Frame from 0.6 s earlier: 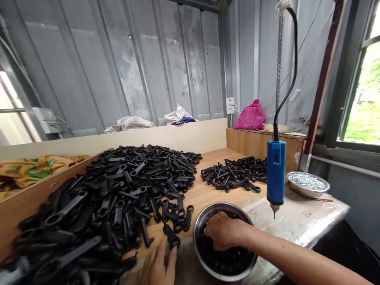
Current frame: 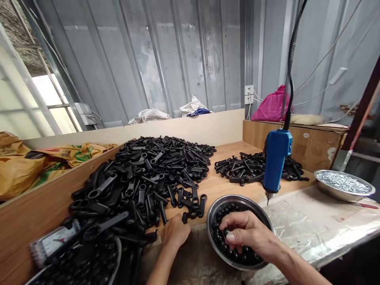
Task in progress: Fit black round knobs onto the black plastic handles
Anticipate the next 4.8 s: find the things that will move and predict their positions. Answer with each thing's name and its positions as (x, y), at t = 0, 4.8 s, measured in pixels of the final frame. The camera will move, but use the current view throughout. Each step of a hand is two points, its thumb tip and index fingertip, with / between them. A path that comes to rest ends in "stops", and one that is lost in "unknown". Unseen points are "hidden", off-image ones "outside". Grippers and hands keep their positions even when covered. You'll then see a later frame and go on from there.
left hand: (190, 217)/(184, 223) (184, 217)/(181, 211)
right hand: (225, 237)/(219, 233) (223, 236)/(211, 229)

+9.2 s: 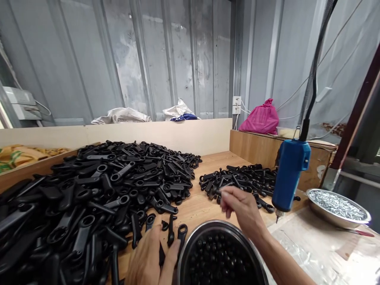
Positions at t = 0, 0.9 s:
right hand: (222, 192)/(219, 198) outside

